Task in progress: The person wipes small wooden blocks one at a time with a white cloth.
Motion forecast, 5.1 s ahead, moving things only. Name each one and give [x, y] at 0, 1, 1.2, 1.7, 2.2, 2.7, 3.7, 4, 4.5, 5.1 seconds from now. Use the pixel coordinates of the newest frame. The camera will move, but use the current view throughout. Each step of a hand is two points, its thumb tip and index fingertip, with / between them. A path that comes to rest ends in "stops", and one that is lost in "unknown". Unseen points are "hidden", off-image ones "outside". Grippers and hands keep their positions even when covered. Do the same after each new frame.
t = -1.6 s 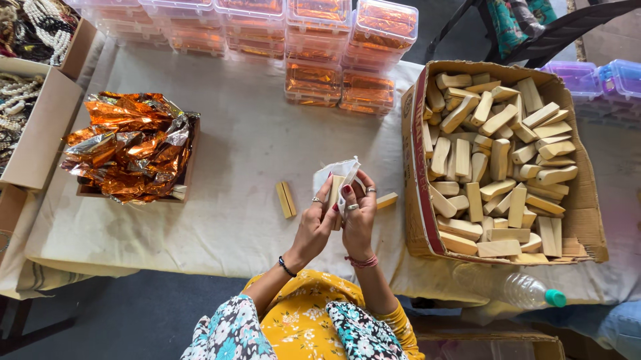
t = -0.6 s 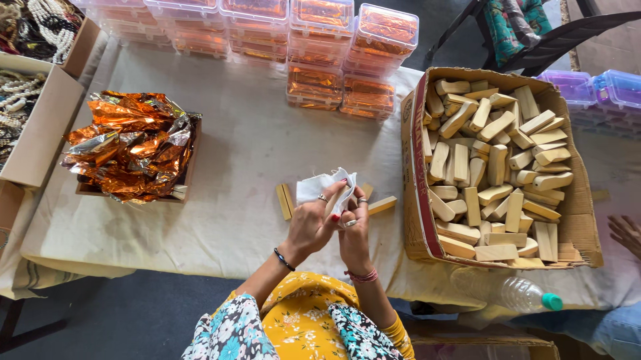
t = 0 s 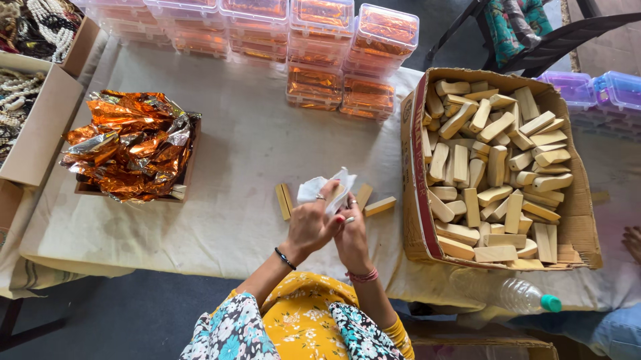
white cloth: [327, 190] [328, 235] [332, 235] [340, 210] [344, 208] [298, 192] [307, 187] [298, 194] [311, 188] [314, 185]
grooved wooden block pair: [335, 200] [328, 201] [326, 202] [343, 189] stops
grooved wooden block pair: [284, 201] [284, 201] [284, 201] [284, 201] [287, 199] [300, 204] [316, 195] [322, 192] [312, 189] [299, 186]
left hand: [346, 217]/[335, 178] [331, 194]/[328, 193] [324, 192]/[334, 189] [307, 201]/[291, 184] [301, 217]/[291, 187] [289, 197]/[312, 184] [291, 191]/[314, 182] [289, 185]/[316, 174] [295, 187]/[319, 176] [281, 183]/[309, 173]
right hand: [343, 212]/[341, 190] [346, 208]/[327, 202] [347, 208]/[322, 215] [350, 188]/[338, 189] [354, 193]/[346, 195] [304, 210]/[305, 189] [308, 214]/[308, 186] [298, 229]/[294, 206] [306, 220]/[306, 194] [310, 207]/[316, 178]

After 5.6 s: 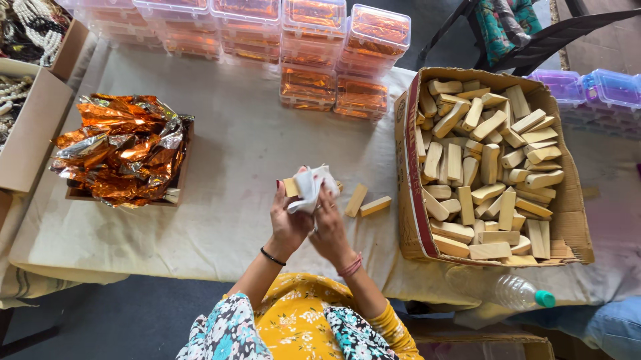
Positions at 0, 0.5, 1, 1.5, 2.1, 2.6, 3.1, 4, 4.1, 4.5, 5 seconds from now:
white cloth: [311, 188] [306, 190] [317, 203] [311, 205] [307, 198] [313, 195] [304, 202] [308, 207] [308, 198] [309, 195] [302, 195]
grooved wooden block pair: [295, 187] [301, 190] [307, 193] [303, 198] [299, 204] [297, 210] [287, 215] hidden hidden hidden [294, 215]
left hand: [279, 182]/[307, 173] [286, 191]/[310, 179] [287, 187]/[317, 184] [302, 193]/[317, 187] [290, 188]/[314, 187] [280, 189]/[302, 193] [277, 195]/[306, 202] [291, 191]/[322, 191] [294, 193]/[323, 191] [290, 190]/[323, 191] [283, 187]/[313, 188]
right hand: [305, 212]/[315, 183] [310, 211]/[309, 188] [325, 200]/[323, 182] [320, 210]/[320, 194] [311, 210]/[308, 194] [307, 214]/[305, 198] [286, 241]/[294, 208] [290, 243]/[299, 203] [295, 234]/[306, 194] [295, 226]/[298, 196] [300, 221]/[315, 190]

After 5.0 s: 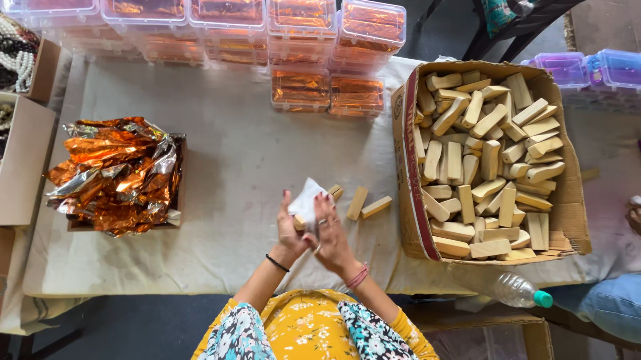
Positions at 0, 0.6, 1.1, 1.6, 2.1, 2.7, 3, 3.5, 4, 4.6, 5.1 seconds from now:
white cloth: [307, 202] [312, 192] [311, 185] [300, 207] [302, 199] [312, 189] [314, 188] [309, 187] [309, 192] [295, 208] [297, 211]
grooved wooden block pair: [301, 220] [301, 212] [301, 205] hidden hidden [301, 207] [303, 206] [295, 203] [294, 206] hidden hidden
left hand: [287, 192]/[318, 190] [287, 180]/[324, 177] [282, 178]/[316, 172] [294, 186]/[323, 184] [289, 181]/[317, 179] [294, 179]/[319, 178] [292, 181]/[319, 179] [274, 180]/[309, 178] [281, 177]/[312, 180] [296, 181]/[326, 187] [299, 181]/[330, 189]
right hand: [307, 229]/[320, 195] [307, 223]/[310, 191] [324, 200]/[320, 186] [304, 220]/[301, 211] [301, 214]/[300, 207] [323, 203]/[321, 196] [319, 205]/[315, 196] [319, 205]/[318, 191] [317, 208]/[316, 195] [301, 222]/[301, 207] [304, 221]/[304, 209]

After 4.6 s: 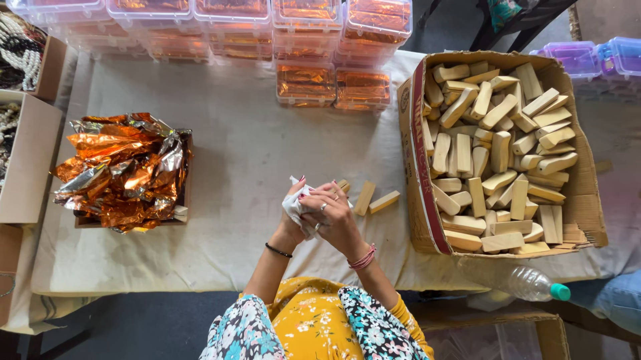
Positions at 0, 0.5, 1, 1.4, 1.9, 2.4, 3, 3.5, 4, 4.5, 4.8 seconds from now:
white cloth: [297, 205] [300, 208] [302, 205] [302, 208] [328, 187] [328, 192] [296, 206] [310, 199] [301, 197] [303, 192] [325, 191]
grooved wooden block pair: hidden hidden hidden hidden [317, 198] [320, 208] [303, 192] hidden hidden hidden hidden
left hand: [299, 178]/[329, 184] [302, 179]/[332, 187] [294, 181]/[321, 186] [300, 183]/[331, 190] [306, 193]/[316, 184] [318, 195]/[324, 199] [284, 186]/[305, 185] [302, 196]/[315, 193] [297, 191]/[312, 180] [295, 190]/[307, 173] [303, 202]/[319, 182]
right hand: [304, 220]/[304, 204] [307, 218]/[307, 206] [308, 222]/[309, 208] [308, 223]/[309, 207] [329, 201]/[334, 181] [338, 196]/[334, 189] [302, 233]/[294, 216] [313, 217]/[314, 200] [312, 206]/[309, 183] [314, 207]/[320, 176] [331, 197]/[328, 177]

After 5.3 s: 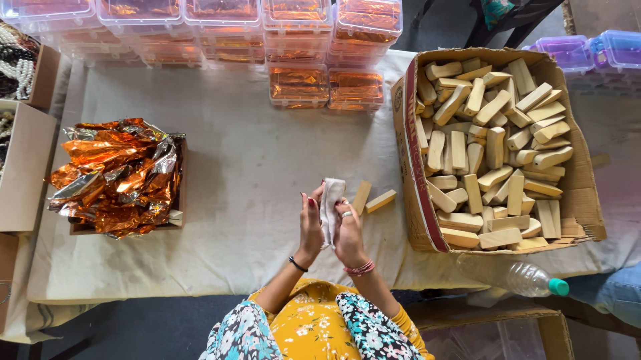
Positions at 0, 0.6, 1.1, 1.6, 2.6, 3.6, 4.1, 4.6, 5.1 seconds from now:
white cloth: [330, 205] [338, 207] [340, 205] [343, 201] [331, 220] [318, 220] [319, 219] [328, 205] [340, 195]
grooved wooden block pair: hidden [329, 208] [327, 221] [334, 221] [319, 214] [321, 193] [320, 197] [318, 210] [330, 213]
left hand: [309, 199]/[330, 184] [325, 218]/[331, 183] [318, 215]/[326, 185] [317, 214]/[330, 190] [308, 199]/[324, 190] [297, 196]/[316, 186] [297, 197]/[315, 189] [299, 200]/[316, 189] [350, 239]/[332, 201]
right hand: [338, 205]/[329, 195] [344, 203]/[330, 195] [346, 206]/[338, 192] [350, 201]/[345, 189] [336, 216]/[325, 205] [324, 221]/[317, 202] [324, 217]/[318, 198] [333, 203]/[324, 190] [347, 184]/[328, 187]

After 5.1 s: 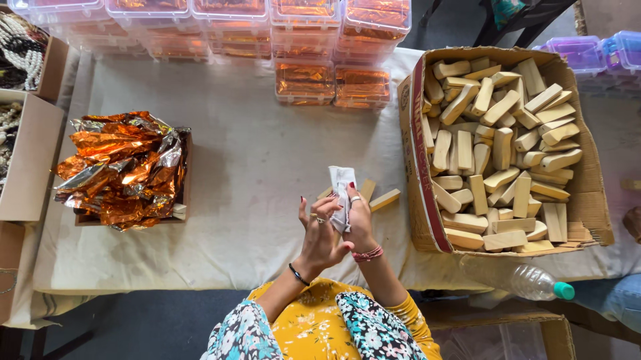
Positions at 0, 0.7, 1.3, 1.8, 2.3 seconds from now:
white cloth: [342, 195] [368, 195] [363, 202] [323, 218] [337, 228]
grooved wooden block pair: [332, 213] [344, 218] [347, 226] [332, 197] [330, 214]
left hand: [351, 240]/[334, 201] [346, 225]/[331, 216] [328, 222]/[336, 251] [322, 222]/[315, 225] [321, 218]/[325, 206]
right hand: [349, 184]/[331, 187] [376, 189]/[364, 187] [367, 195]/[361, 198] [339, 208]/[318, 213] [352, 213]/[333, 220]

